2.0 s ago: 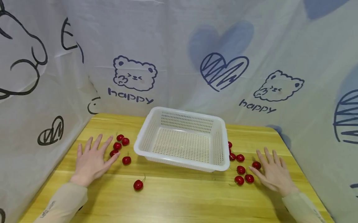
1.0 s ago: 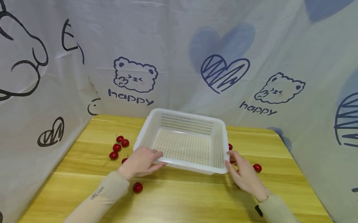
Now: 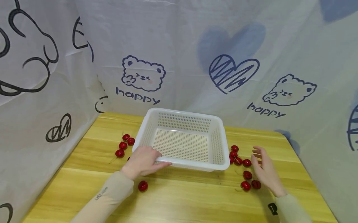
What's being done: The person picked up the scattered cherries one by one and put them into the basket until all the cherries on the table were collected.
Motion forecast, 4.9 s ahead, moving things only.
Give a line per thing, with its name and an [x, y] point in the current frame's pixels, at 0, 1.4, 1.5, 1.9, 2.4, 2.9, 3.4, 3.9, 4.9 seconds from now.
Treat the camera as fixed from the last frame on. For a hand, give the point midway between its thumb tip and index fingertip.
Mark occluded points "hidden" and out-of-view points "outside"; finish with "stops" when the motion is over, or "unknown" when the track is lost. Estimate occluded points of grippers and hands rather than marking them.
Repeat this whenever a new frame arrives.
red cherry: hidden [263, 172] [263, 172] [263, 172] [262, 172] [261, 166] [255, 159] [246, 150] [217, 138]
right hand: [247, 149] [253, 168] [254, 169] [254, 169] [253, 169] [251, 164] [246, 157] [237, 149] [209, 138]

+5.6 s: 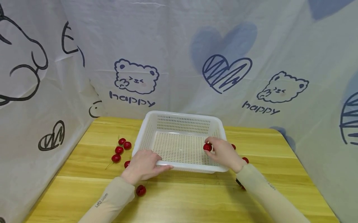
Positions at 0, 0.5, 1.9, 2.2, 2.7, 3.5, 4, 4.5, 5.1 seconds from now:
right hand: [202, 146] [203, 148] [251, 166] [249, 169] [248, 175] [246, 180] stops

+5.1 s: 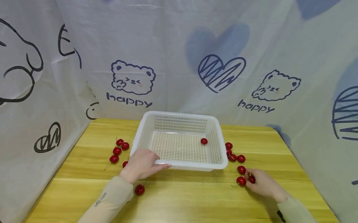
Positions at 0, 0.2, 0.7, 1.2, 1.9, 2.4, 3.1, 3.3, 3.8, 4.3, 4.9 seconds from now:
red cherry: [252, 179] [253, 178] [255, 175] [255, 167] [236, 148] [217, 145] [209, 149] [208, 148] [207, 150] [197, 155] [197, 155]
right hand: [241, 178] [242, 176] [243, 173] [244, 165] [225, 148] [208, 144] [202, 147] [201, 147] [201, 146] [201, 146] [210, 145]

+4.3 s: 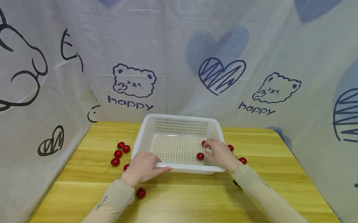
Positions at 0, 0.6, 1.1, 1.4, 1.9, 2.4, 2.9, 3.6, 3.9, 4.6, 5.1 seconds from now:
red cherry: [242, 184] [242, 184] [242, 184] [242, 184] [242, 184] [242, 184] [242, 183] [243, 180] [244, 178] stops
right hand: [202, 149] [211, 147] [224, 145] [233, 151] [238, 164] [235, 174] [235, 177] [235, 176] [235, 174] [234, 174] [232, 170]

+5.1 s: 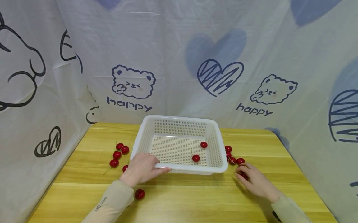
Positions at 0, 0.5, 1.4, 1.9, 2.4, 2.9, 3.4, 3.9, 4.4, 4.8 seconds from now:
red cherry: [242, 170] [242, 171] [241, 163] [234, 155] [220, 151] [210, 154] [208, 154] [207, 153] [204, 165] [204, 165]
right hand: [230, 170] [233, 169] [233, 160] [227, 153] [214, 150] [204, 153] [202, 152] stops

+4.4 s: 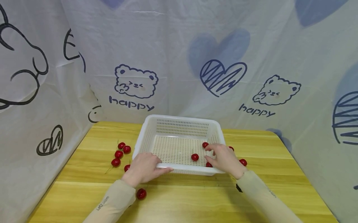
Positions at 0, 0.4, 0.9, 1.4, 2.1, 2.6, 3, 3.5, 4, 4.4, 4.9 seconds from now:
right hand: [202, 152] [203, 152] [207, 150] [218, 149] [236, 155] [244, 161] [247, 165] [242, 171] [236, 173] stops

